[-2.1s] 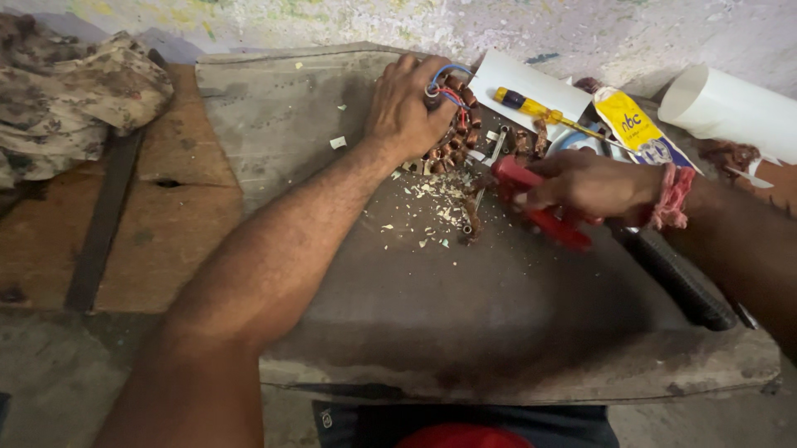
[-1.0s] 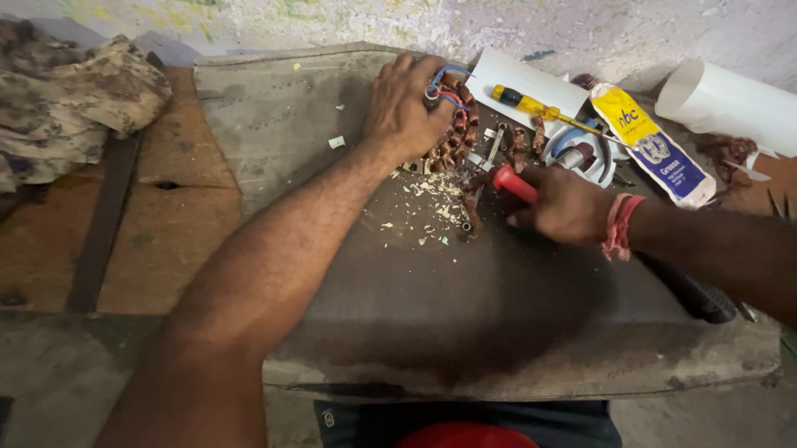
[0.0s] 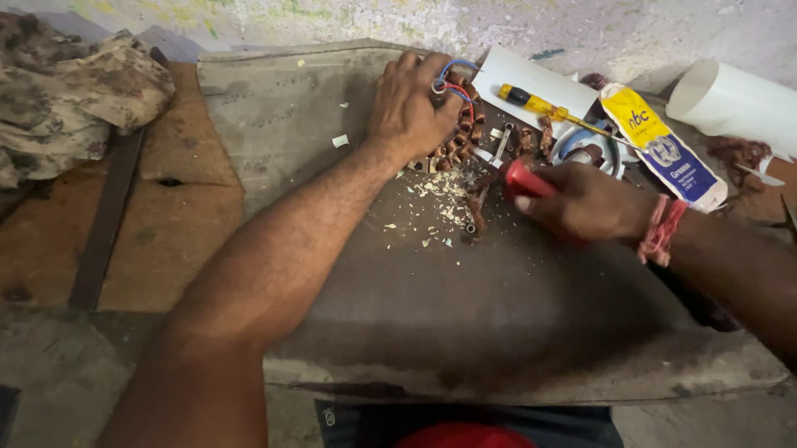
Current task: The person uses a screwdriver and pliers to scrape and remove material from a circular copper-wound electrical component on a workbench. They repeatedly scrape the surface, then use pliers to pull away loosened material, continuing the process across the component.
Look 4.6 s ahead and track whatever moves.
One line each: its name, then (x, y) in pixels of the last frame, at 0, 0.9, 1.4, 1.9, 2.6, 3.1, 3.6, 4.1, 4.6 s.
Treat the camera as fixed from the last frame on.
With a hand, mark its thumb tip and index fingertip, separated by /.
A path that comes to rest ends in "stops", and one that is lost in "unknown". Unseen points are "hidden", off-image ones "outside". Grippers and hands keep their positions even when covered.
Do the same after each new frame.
right hand: (518, 202)/(525, 200) (512, 216)/(527, 199) (526, 214)/(536, 181) (517, 202)/(528, 204) (500, 201)/(514, 191) (502, 210)/(515, 203) (496, 208)/(518, 215) (506, 214)/(525, 220) (517, 220)/(515, 177)

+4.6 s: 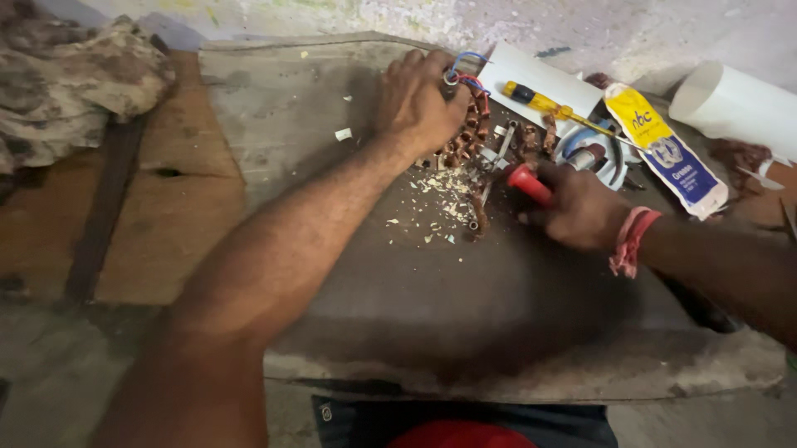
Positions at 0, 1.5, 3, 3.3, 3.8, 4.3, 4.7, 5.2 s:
red-handled cutting pliers: (529, 183) (523, 178) (576, 171) (555, 178) (547, 145) (534, 144) stops
left hand: (464, 90)/(446, 57) (463, 97)/(449, 66) (459, 79)/(446, 62) (454, 83)/(447, 77) stops
right hand: (523, 218)/(522, 175) (498, 198)/(519, 186) (545, 222)/(560, 181) (541, 216)/(544, 200) (582, 167)/(573, 128) (559, 169)/(556, 132) (563, 170)/(561, 135) (561, 172)/(563, 136)

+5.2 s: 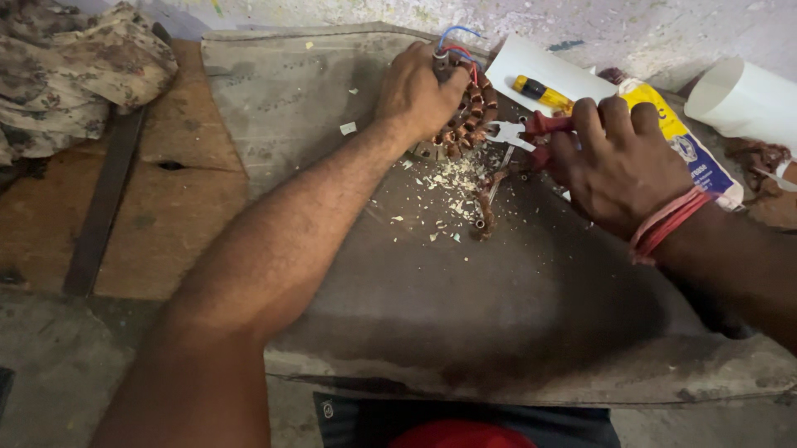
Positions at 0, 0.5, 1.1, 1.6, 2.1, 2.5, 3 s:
red-handled cutting pliers: (539, 137) (551, 147) (532, 170) (527, 171) (536, 165) (554, 179) (716, 124)
left hand: (464, 71)/(455, 68) (460, 67)/(449, 65) (462, 75)/(443, 45) (460, 71)/(445, 47) (463, 71)/(443, 42) (462, 74)/(453, 57) (466, 70)/(461, 54)
right hand: (570, 167)/(573, 130) (566, 187)/(556, 148) (546, 202)/(535, 171) (538, 211)/(547, 186) (548, 205)/(555, 176) (556, 197)/(591, 165) (686, 177)/(669, 174)

